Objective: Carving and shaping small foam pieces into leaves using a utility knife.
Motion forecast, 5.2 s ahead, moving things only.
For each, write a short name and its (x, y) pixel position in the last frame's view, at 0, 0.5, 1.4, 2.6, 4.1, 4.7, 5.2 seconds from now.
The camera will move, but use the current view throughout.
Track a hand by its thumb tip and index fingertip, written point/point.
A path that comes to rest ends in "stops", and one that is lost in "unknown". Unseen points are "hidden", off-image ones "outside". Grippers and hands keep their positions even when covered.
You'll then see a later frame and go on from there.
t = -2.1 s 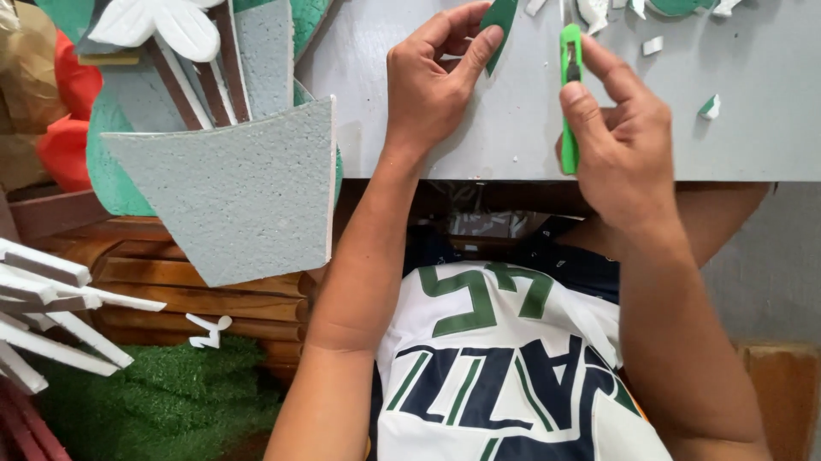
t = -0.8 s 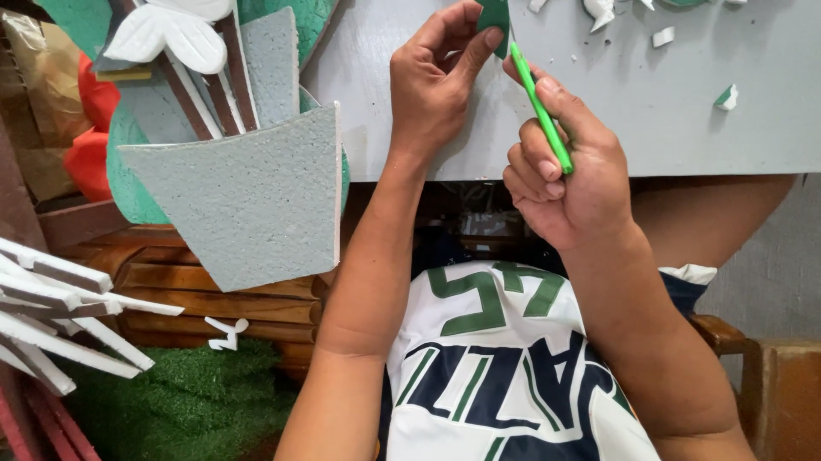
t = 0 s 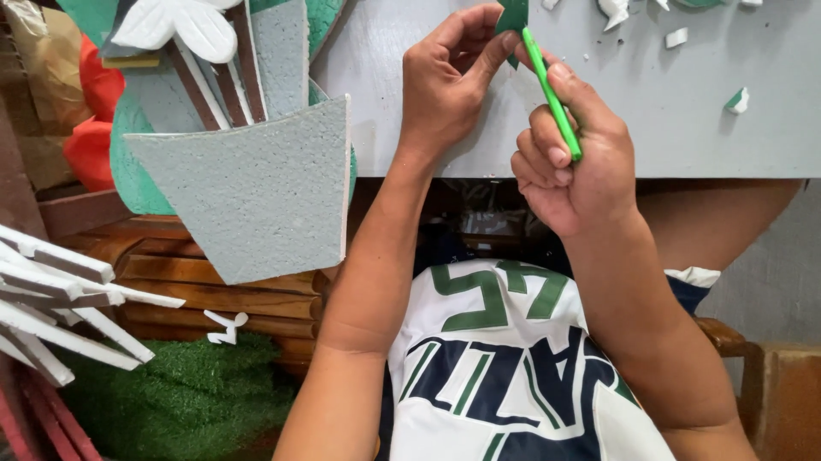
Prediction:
green utility knife: (549, 90) (551, 102) (548, 103) (547, 95) (581, 144) (550, 45) (539, 55)
green foam leaf piece: (513, 20) (514, 29) (516, 27) (520, 31) outside (500, 14) (501, 17)
left hand: (517, 42)/(510, 18) (516, 46)/(509, 19) (518, 48)/(510, 18) (525, 55)/(519, 29) (447, 4)/outside (503, 23)/outside (502, 25)/(499, 6)
right hand: (552, 73)/(515, 53) (557, 85)/(517, 62) (553, 89)/(516, 57) (550, 78)/(518, 59) (526, 187)/(549, 184) (563, 90)/(564, 25) (559, 99)/(550, 40)

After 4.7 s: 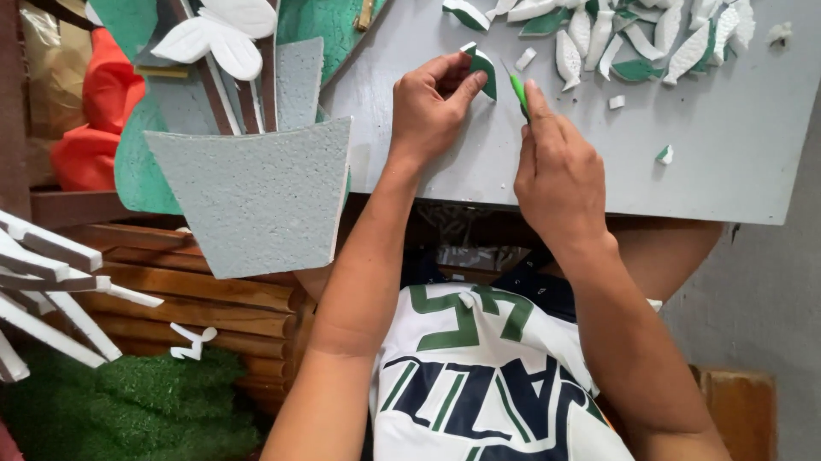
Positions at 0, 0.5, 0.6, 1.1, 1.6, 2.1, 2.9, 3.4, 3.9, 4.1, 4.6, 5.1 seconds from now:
green utility knife: (521, 96) (512, 103) (512, 104) (509, 100) (506, 97) (508, 112) (499, 105) (501, 123) (502, 150) (567, 193) (550, 266) (571, 255)
green foam leaf piece: (482, 70) (483, 72) (482, 73) (482, 73) (483, 76) (483, 76) (479, 72) (475, 71) (469, 65) (471, 62) (480, 33) (511, 15)
white foam offcut strip: hidden hidden hidden hidden hidden hidden hidden hidden (496, 118) (542, 151) (528, 237) (541, 224)
left hand: (485, 77)/(474, 59) (484, 78)/(482, 64) (484, 78)/(480, 62) (484, 79)/(483, 66) (487, 81)/(483, 69) (486, 81)/(479, 68) (482, 76)/(476, 69) (479, 78)/(474, 67) (474, 73)/(468, 63) (475, 71)/(467, 60) (483, 42)/(475, 5) (564, 248)/(573, 210)
right hand: (530, 132)/(531, 83) (527, 139)/(521, 92) (528, 140)/(521, 93) (524, 135)/(517, 92) (519, 132)/(514, 90) (519, 149)/(512, 107) (508, 138)/(504, 100) (512, 159)/(507, 119) (513, 183)/(504, 143) (571, 216)/(566, 191) (560, 279)/(539, 276) (584, 260)/(559, 267)

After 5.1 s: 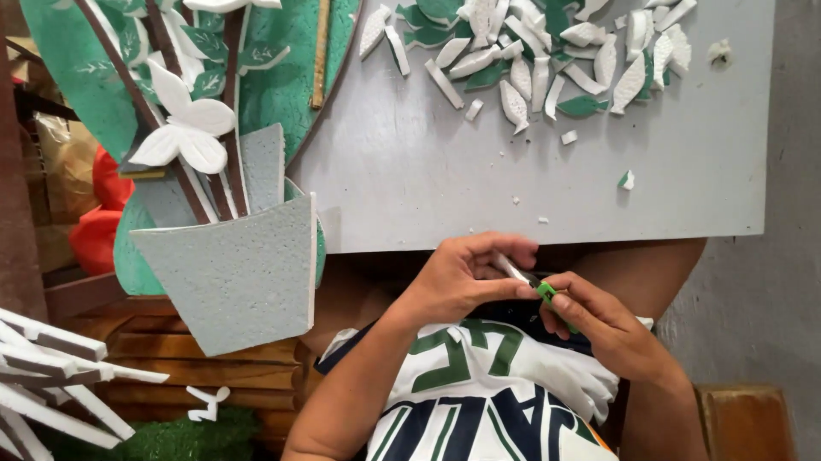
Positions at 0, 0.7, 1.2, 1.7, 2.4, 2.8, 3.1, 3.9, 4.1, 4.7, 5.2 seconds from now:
green utility knife: (545, 292) (573, 6) (543, 6) outside outside (498, 63) (527, 23) outside outside outside (589, 180)
green foam leaf piece: hidden hidden hidden (451, 86) (447, 98) (446, 96) (443, 93) (433, 98) (433, 97) (421, 94) (420, 97)
pile of white and green foam leaves: (545, 54) (534, 36) (534, 27) (536, 29) (536, 36) (549, 9) (549, 13) (540, 35) (542, 31) (527, 27) (549, 20)
left hand: (528, 294)/(535, 253) (489, 92)/(455, 34) (466, 82)/(434, 57) (466, 93)/(443, 38) (457, 98)/(435, 71) (464, 84)/(456, 88) (427, 79)/(428, 105) (415, 82)/(414, 107) (412, 83)/(414, 108) (397, 82)/(411, 99) (397, 83)/(414, 101)
right hand: (557, 297)/(536, 305) (540, 27)/outside (515, 31)/outside outside outside (467, 97)/(486, 65) (487, 59)/(495, 39) outside outside outside/(543, 6) (563, 206)/(553, 199)

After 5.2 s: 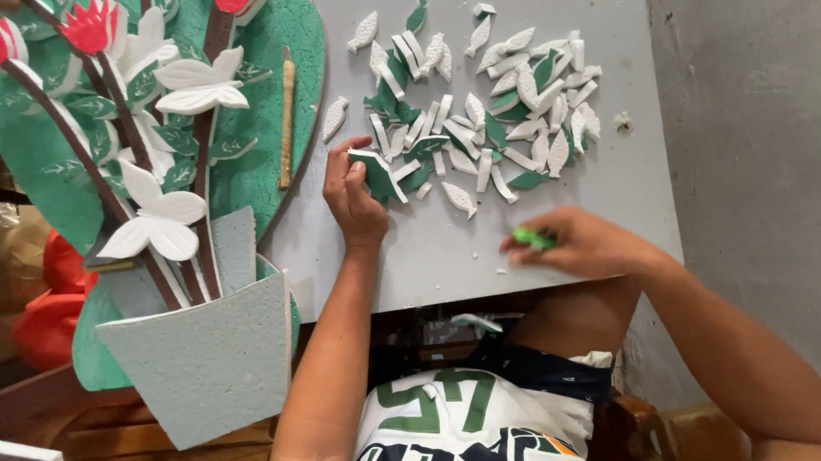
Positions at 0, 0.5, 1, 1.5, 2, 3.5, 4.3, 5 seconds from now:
green utility knife: (532, 238) (555, 174) (505, 206) (523, 238) (445, 230) (455, 279) (450, 276) (490, 310)
green foam leaf piece: (378, 175) (385, 176) (401, 137) (392, 219) (394, 225) (420, 239) stops
left hand: (357, 166)/(373, 179) (366, 165)/(383, 171) (382, 127)/(397, 145) (375, 214)/(377, 229) (378, 220)/(378, 238) (418, 250)/(422, 232) (419, 248)/(427, 232) (420, 247)/(416, 223)
right hand: (514, 263)/(505, 256) (523, 186)/(532, 141) (483, 215)/(486, 190) (487, 243)/(488, 222) (419, 247)/(416, 223) (451, 290)/(447, 252) (451, 288)/(444, 251) (492, 335)/(486, 309)

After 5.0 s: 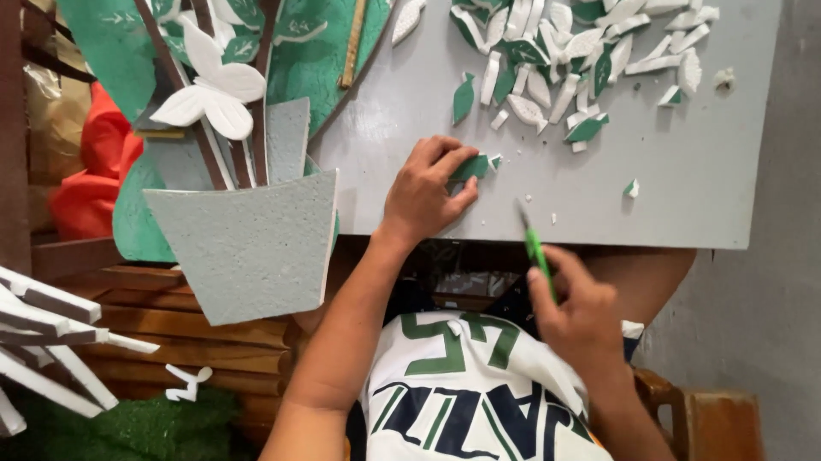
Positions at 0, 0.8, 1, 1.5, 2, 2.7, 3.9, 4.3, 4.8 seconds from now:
green utility knife: (536, 254) (504, 190) (493, 184) (484, 190) (494, 194) (485, 174) (538, 178) (500, 183) (496, 188)
green foam leaf piece: (472, 168) (457, 145) (458, 147) (459, 150) (463, 154) (462, 155) (465, 131) (472, 122) (472, 124)
left hand: (473, 179)/(476, 151) (459, 154)/(447, 127) (459, 156)/(446, 128) (464, 159)/(449, 137) (463, 166)/(456, 145) (462, 165)/(456, 144) (467, 142)/(453, 114) (475, 132)/(467, 116) (475, 135)/(470, 118)
right hand: (533, 279)/(532, 252) (503, 212)/(504, 175) (491, 208)/(493, 169) (480, 213)/(481, 173) (494, 211)/(493, 170) (492, 191)/(477, 168) (540, 177)/(530, 147) (503, 177)/(491, 156) (499, 180)/(479, 161)

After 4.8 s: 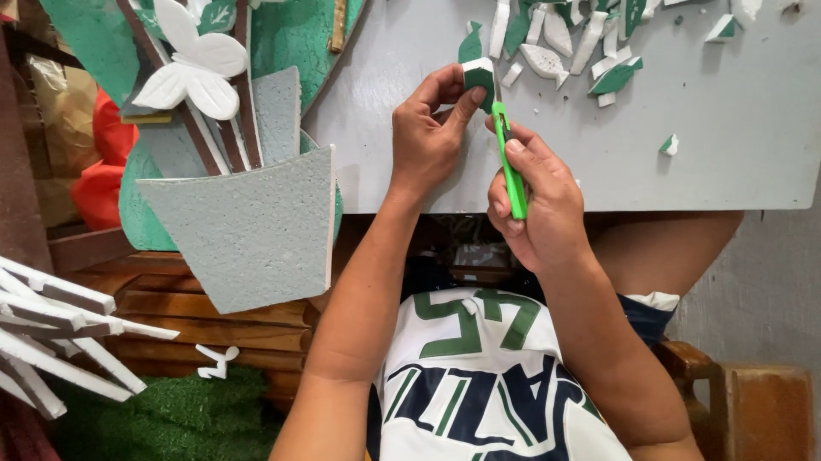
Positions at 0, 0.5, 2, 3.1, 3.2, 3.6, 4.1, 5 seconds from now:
green utility knife: (508, 154) (511, 150) (510, 155) (546, 146) (545, 142) (519, 133) (514, 126) (512, 121)
green foam leaf piece: (478, 81) (483, 85) (487, 89) (488, 99) (488, 98) (488, 102) stops
left hand: (481, 93)/(476, 74) (486, 92)/(480, 79) (496, 101)/(489, 86) (493, 102)/(484, 83) (495, 101)/(486, 83) (495, 104)/(487, 86) (490, 108)/(489, 95) (489, 109)/(487, 94)
right hand: (511, 144)/(488, 124) (514, 136)/(491, 114) (511, 143)/(488, 120) (544, 163)/(544, 120) (545, 161)/(545, 115) (531, 167)/(525, 124) (532, 162)/(524, 122) (530, 157)/(522, 119)

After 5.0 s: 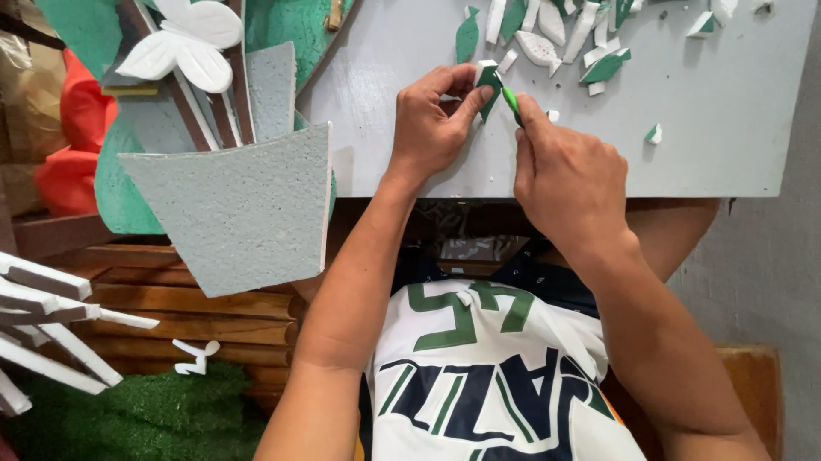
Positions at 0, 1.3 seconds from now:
right hand: (528, 139)/(520, 101) (510, 139)/(509, 103)

